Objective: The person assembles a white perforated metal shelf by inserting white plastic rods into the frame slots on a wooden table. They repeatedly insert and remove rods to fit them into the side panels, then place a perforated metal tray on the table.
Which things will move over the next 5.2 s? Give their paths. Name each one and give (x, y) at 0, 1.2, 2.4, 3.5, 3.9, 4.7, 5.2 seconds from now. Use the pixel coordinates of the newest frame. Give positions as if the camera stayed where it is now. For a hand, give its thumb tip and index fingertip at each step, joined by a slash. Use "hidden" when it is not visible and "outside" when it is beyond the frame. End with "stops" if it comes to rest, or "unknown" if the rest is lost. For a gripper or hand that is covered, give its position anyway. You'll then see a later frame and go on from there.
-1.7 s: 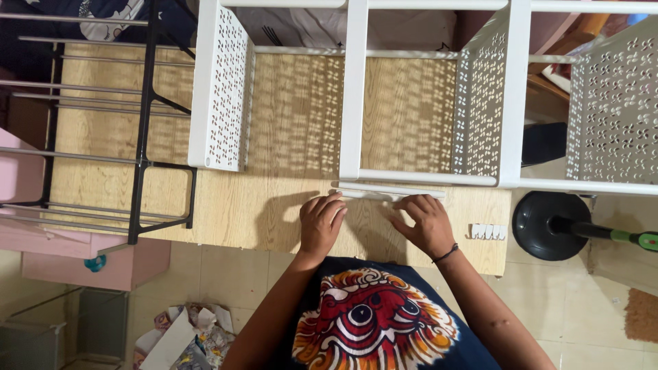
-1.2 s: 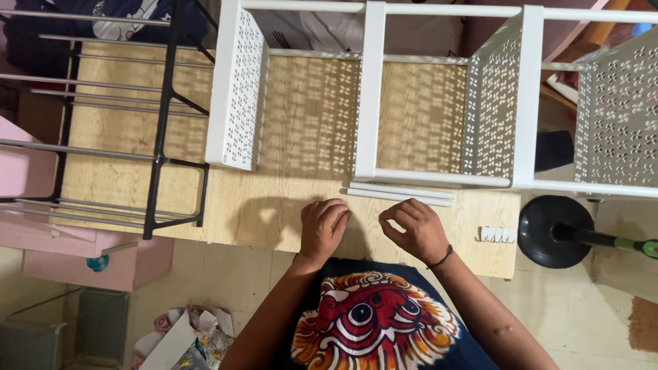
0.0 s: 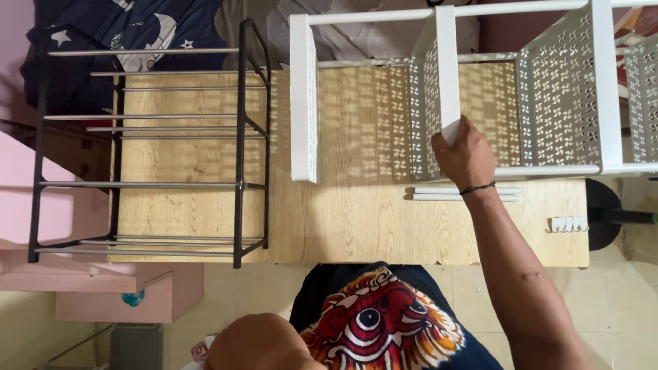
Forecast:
white perforated shelf rack: (519, 92) (554, 69) (570, 73) (577, 77) (581, 73) (603, 62) (598, 64)
white plastic rod: (370, 16) (370, 16) (370, 16) (397, 95) (399, 89) (386, 78) (384, 79)
left hand: (281, 328)/(275, 333) (314, 20)/outside (335, 104)/(317, 90) (389, 103)/(363, 98) (381, 98)/(362, 101) (384, 92)/(361, 82) (390, 95)/(362, 88)
right hand: (438, 134)/(453, 129) (435, 134)/(458, 122) (422, 137)/(450, 122) (411, 92)/(420, 99) (414, 76)/(431, 114) (402, 98)/(412, 83) (401, 82)/(415, 85)

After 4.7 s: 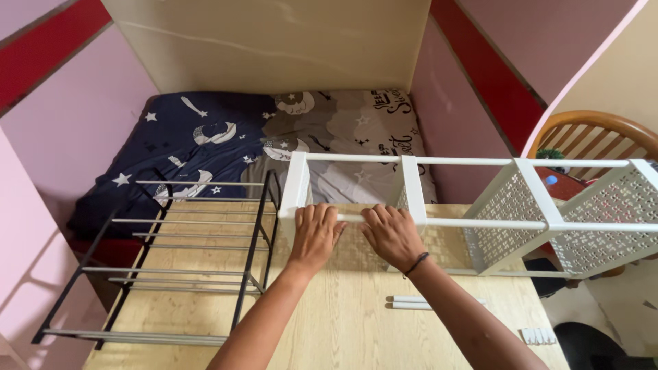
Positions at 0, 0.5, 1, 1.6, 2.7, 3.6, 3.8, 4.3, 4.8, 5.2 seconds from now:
right hand: (362, 226)/(368, 217) (361, 216)/(372, 221) (362, 210)/(375, 230) (367, 226)/(373, 218) (364, 218)/(373, 218) (369, 208)/(380, 225) (369, 209)/(376, 215) (368, 207)/(378, 224) (364, 213)/(374, 218) (366, 207)/(382, 229)

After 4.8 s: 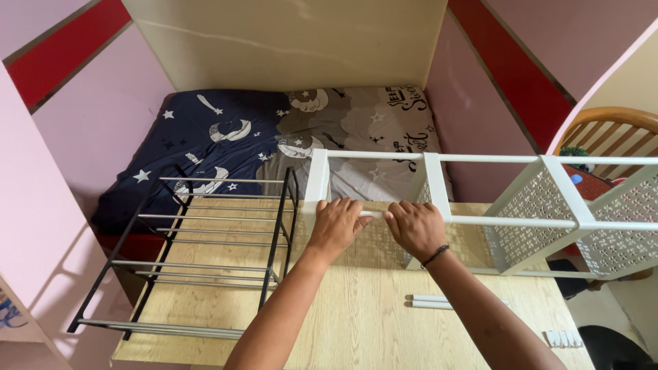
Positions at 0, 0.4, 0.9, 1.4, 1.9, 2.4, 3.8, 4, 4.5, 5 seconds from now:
left hand: (373, 215)/(359, 211) (373, 221)/(353, 223) (374, 213)/(359, 210) (374, 217)/(358, 215) (375, 221)/(354, 220) (374, 216)/(355, 213) (374, 216)/(358, 211) (375, 216)/(360, 211) (375, 219)/(359, 214) (376, 220)/(356, 221)
right hand: (387, 211)/(396, 216) (388, 205)/(404, 227) (388, 208)/(397, 213) (379, 217)/(397, 216) (382, 210)/(398, 225) (384, 220)/(394, 212) (387, 219)/(393, 212) (386, 218)/(392, 211) (382, 220)/(395, 219) (384, 211)/(399, 221)

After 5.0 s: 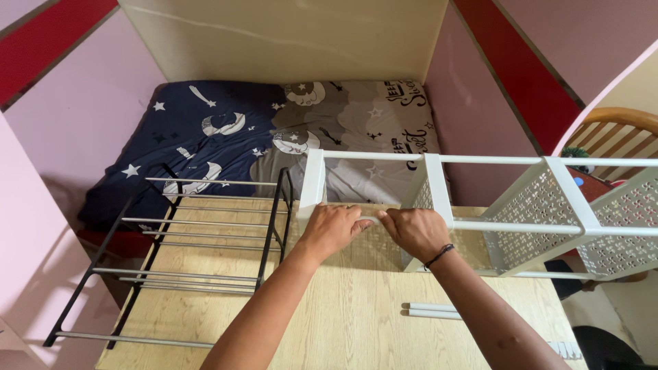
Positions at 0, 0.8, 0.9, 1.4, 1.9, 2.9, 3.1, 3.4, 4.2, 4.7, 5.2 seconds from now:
white perforated shelf rack: (504, 212) (504, 211) (503, 211) (502, 211) (499, 206) (499, 207) (498, 206) (498, 207) (496, 204) stops
left hand: (371, 223)/(351, 223) (370, 223)/(353, 219) (370, 220)/(353, 219) (370, 223)/(350, 223) (365, 217)/(352, 209) (364, 218)/(350, 221) (365, 218)/(350, 220) (365, 218)/(350, 215) stops
right hand: (379, 214)/(394, 224) (381, 215)/(390, 218) (384, 208)/(392, 218) (383, 206)/(400, 227) (379, 213)/(387, 211) (375, 216)/(391, 219) (375, 217)/(389, 218) stops

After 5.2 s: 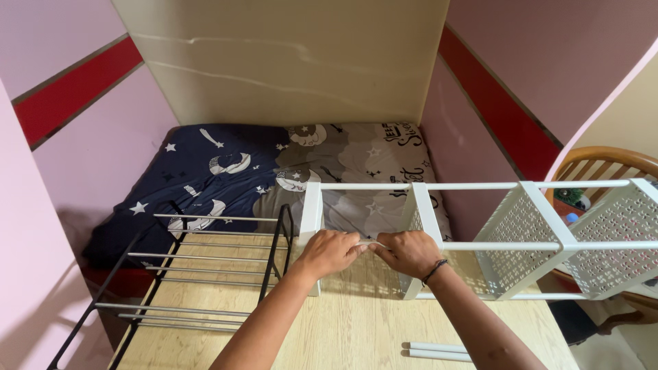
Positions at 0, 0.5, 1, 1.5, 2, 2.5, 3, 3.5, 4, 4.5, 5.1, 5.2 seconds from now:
white perforated shelf rack: (487, 235) (487, 235) (487, 235) (490, 236) (490, 235) (485, 234) (475, 243) (471, 243) (482, 238) (486, 240) (480, 237) (478, 236)

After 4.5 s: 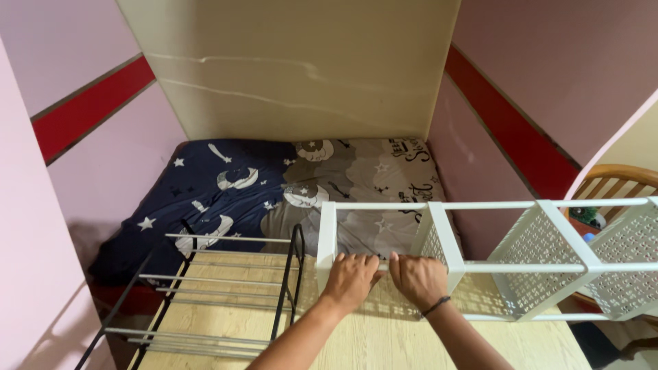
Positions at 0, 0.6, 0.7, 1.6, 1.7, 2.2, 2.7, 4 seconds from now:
left hand: (386, 271)/(370, 271) (383, 268)/(372, 260) (382, 267)/(373, 257) (385, 262)/(371, 269) (383, 262)/(371, 267) (386, 263)/(376, 258) (385, 265)/(372, 265) (384, 263)/(375, 268)
right hand: (393, 254)/(404, 274) (391, 258)/(397, 262) (390, 261)/(396, 257) (395, 252)/(407, 269) (394, 252)/(405, 265) (394, 254)/(400, 258) (397, 248)/(412, 272) (397, 248)/(412, 268)

